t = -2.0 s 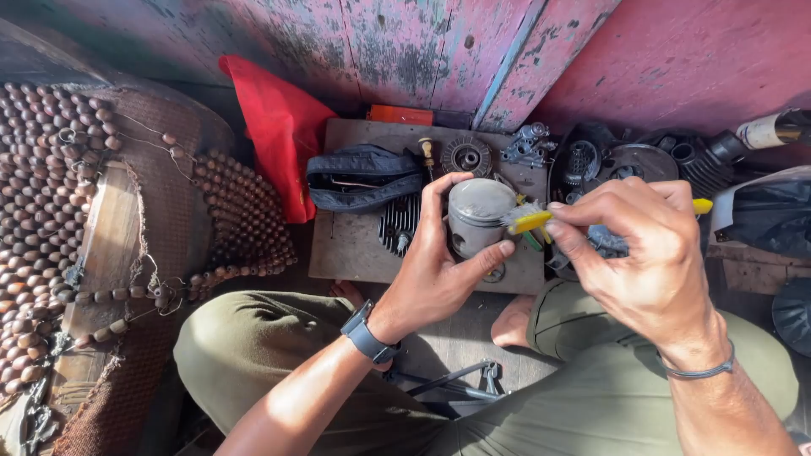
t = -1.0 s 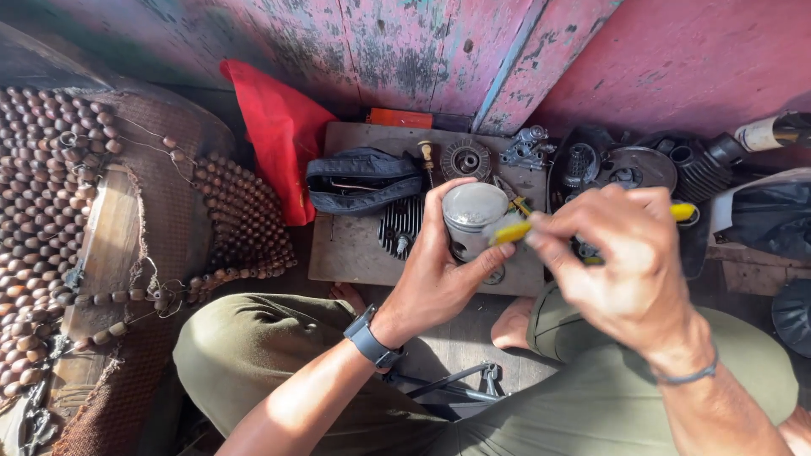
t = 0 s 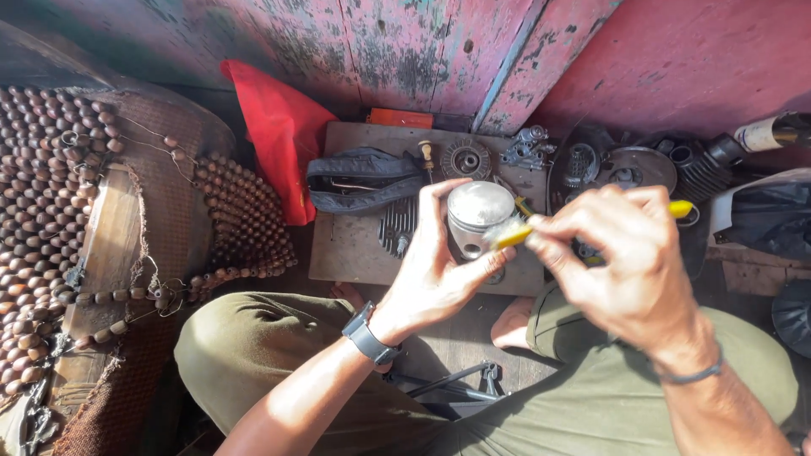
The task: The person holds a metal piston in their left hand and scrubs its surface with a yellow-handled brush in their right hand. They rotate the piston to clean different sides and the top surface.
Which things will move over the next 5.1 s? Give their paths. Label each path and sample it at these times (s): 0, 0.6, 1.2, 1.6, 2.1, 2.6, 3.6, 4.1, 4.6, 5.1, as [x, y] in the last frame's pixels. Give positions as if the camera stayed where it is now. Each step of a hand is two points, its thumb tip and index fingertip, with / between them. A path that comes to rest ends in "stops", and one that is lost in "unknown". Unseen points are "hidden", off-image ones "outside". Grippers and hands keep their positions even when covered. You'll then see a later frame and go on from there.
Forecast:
yellow-handled brush: [521, 236] [539, 224] [529, 231] [521, 233] [515, 236] [509, 239] [506, 240] [517, 229] [535, 220] [527, 223]
left hand: [509, 254]/[470, 187] [510, 256]/[476, 193] [507, 252]/[482, 188] [510, 253]/[470, 192] [510, 253]/[479, 189] [506, 249]/[477, 183] [497, 254]/[472, 183] [505, 245]/[466, 186] [509, 246]/[457, 199] [501, 241]/[452, 192]
right hand: [529, 237]/[540, 237] [552, 222]/[561, 230] [543, 231]/[551, 234] [534, 232]/[540, 233] [527, 237]/[531, 236] [518, 240]/[529, 246] [516, 243]/[525, 244] [527, 232]/[535, 235] [545, 219]/[555, 224] [538, 220]/[547, 225]

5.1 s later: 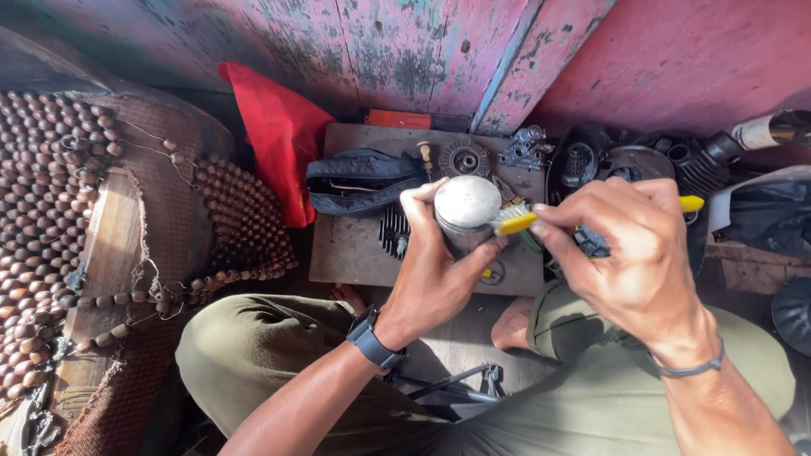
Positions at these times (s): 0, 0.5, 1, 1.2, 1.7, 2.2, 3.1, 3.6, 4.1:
yellow-handled brush: [525, 222] [521, 231] [521, 226] [498, 243] [497, 237] [515, 226] [494, 232] [504, 224] [505, 226]
left hand: [499, 240]/[450, 192] [489, 246]/[447, 196] [492, 242]/[444, 190] [489, 253]/[454, 198] [496, 250]/[445, 206] [504, 249]/[461, 185] [494, 244]/[454, 182] stops
right hand: [536, 218]/[545, 224] [535, 229]/[542, 232] [531, 224]/[540, 229] [507, 242]/[514, 246] [508, 241]/[518, 242] [528, 229]/[536, 229] [504, 231]/[515, 238] [515, 227]/[526, 234] [513, 229]/[523, 233]

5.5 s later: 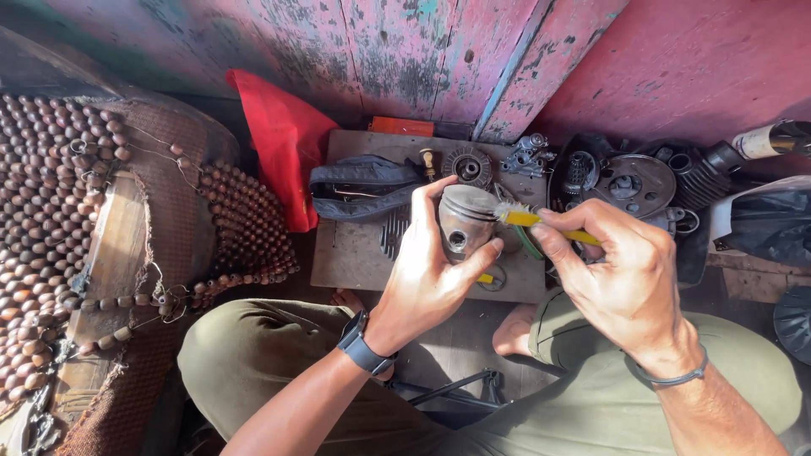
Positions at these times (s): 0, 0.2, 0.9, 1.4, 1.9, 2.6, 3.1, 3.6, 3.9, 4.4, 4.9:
yellow-handled brush: [532, 220] [560, 210] [543, 218] [541, 225] [523, 237] [520, 240] [508, 247] [514, 242] [527, 230] [522, 246] [517, 243]
left hand: [496, 245]/[456, 182] [501, 250]/[460, 189] [493, 242]/[459, 183] [496, 244]/[454, 209] [497, 256]/[454, 213] [492, 257]/[453, 205] [494, 256]/[450, 209] [489, 256]/[440, 177] [506, 252]/[448, 200] [505, 264]/[474, 190] [507, 263]/[459, 199]
right hand: [539, 230]/[548, 229] [567, 216]/[573, 211] [555, 231]/[557, 217] [550, 234]/[557, 226] [535, 242]/[546, 249] [534, 245]/[545, 253] [519, 251]/[532, 261] [527, 249]/[536, 252] [537, 232]/[546, 228] [531, 244]/[540, 247] [526, 250]/[540, 248]

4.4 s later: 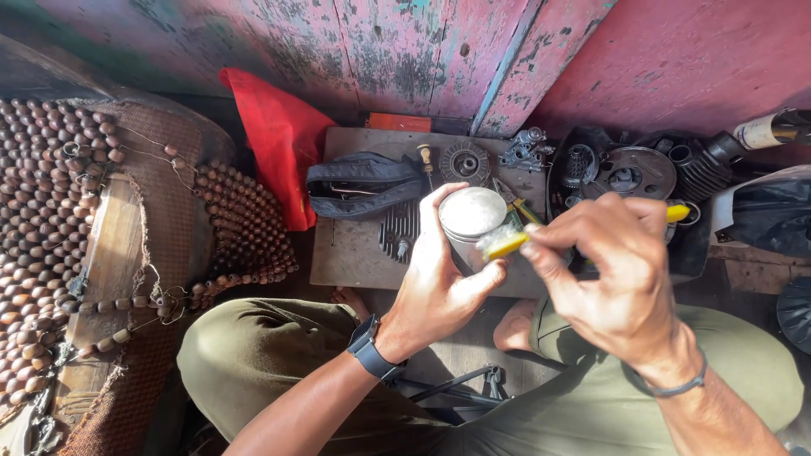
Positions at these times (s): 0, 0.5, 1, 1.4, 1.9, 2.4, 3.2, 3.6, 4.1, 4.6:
yellow-handled brush: [516, 244] [511, 241] [507, 242] [507, 237] [521, 231] [516, 245] [510, 251] [533, 232] stops
left hand: [499, 263]/[467, 188] [501, 262]/[452, 197] [500, 258]/[456, 196] [501, 260]/[454, 204] [512, 269]/[470, 211] [509, 276]/[471, 213] [509, 279]/[474, 215] [507, 273]/[471, 215] [508, 271]/[470, 214] [507, 270]/[468, 209]
right hand: [524, 242]/[534, 245] [521, 248]/[535, 246] [515, 248]/[530, 243] [516, 246]/[528, 244] [527, 234]/[540, 240] [521, 243]/[534, 246] [518, 248]/[523, 247] [544, 229]/[554, 234] [541, 231]/[546, 233] [537, 234]/[544, 231]

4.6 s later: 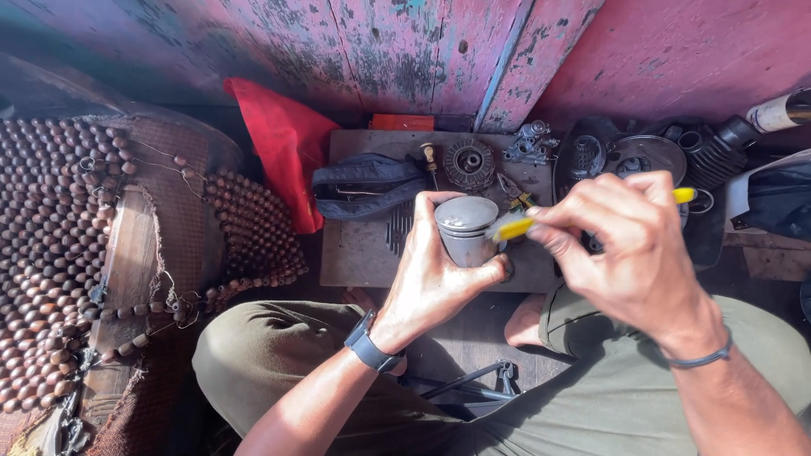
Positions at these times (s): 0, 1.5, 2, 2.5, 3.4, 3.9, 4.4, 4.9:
yellow-handled brush: [522, 227] [523, 227] [521, 227] [539, 206] [503, 234] [503, 236] [499, 235] [498, 240]
left hand: [503, 265]/[463, 206] [503, 266]/[469, 210] [500, 262]/[458, 199] [496, 247]/[458, 194] [497, 262]/[465, 203] [490, 255]/[466, 196] [489, 253]/[453, 185] [490, 253]/[456, 183]
right hand: [530, 228]/[537, 224] [532, 224]/[540, 227] [528, 224]/[537, 225] [545, 211]/[549, 206] [511, 235]/[527, 242] [510, 237]/[527, 241] [506, 238]/[520, 240] [505, 246]/[513, 242]

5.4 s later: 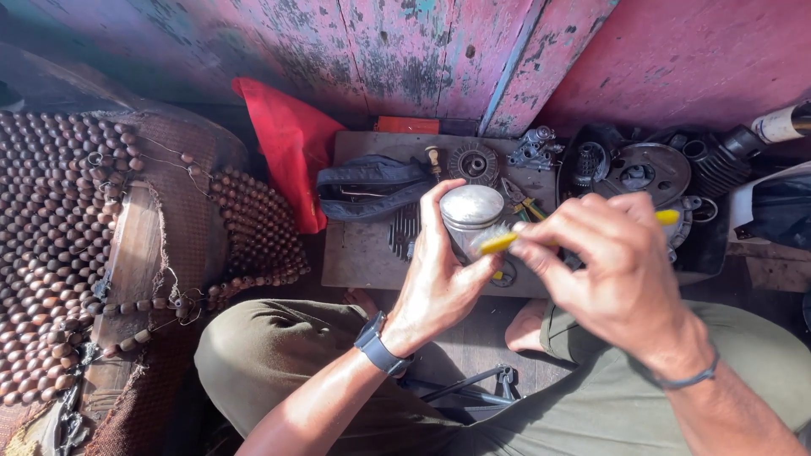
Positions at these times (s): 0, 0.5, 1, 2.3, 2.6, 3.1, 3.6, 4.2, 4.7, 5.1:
metal piston: [473, 222] [474, 223] [476, 221] [477, 222] [477, 224] [474, 226] [476, 226] [481, 225] [473, 222] [482, 243]
yellow-handled brush: [507, 241] [502, 243] [492, 252] [510, 233] [530, 219] [522, 229] [515, 238] [506, 242] [525, 240] [573, 245]
left hand: [494, 259]/[465, 185] [492, 260]/[463, 187] [499, 254]/[466, 184] [507, 261]/[466, 182] [515, 257]/[465, 180] [513, 262]/[465, 186] [510, 264]/[465, 187] [514, 262]/[471, 189] [489, 265]/[462, 172] [512, 270]/[480, 209]
right hand: [512, 245]/[524, 243] [509, 243]/[515, 242] [501, 256]/[505, 248] [516, 238]/[526, 238] [538, 217]/[545, 220] [530, 230]/[536, 226] [524, 242]/[532, 236] [510, 245]/[520, 243] [534, 241]/[536, 241] [580, 211]/[601, 243]

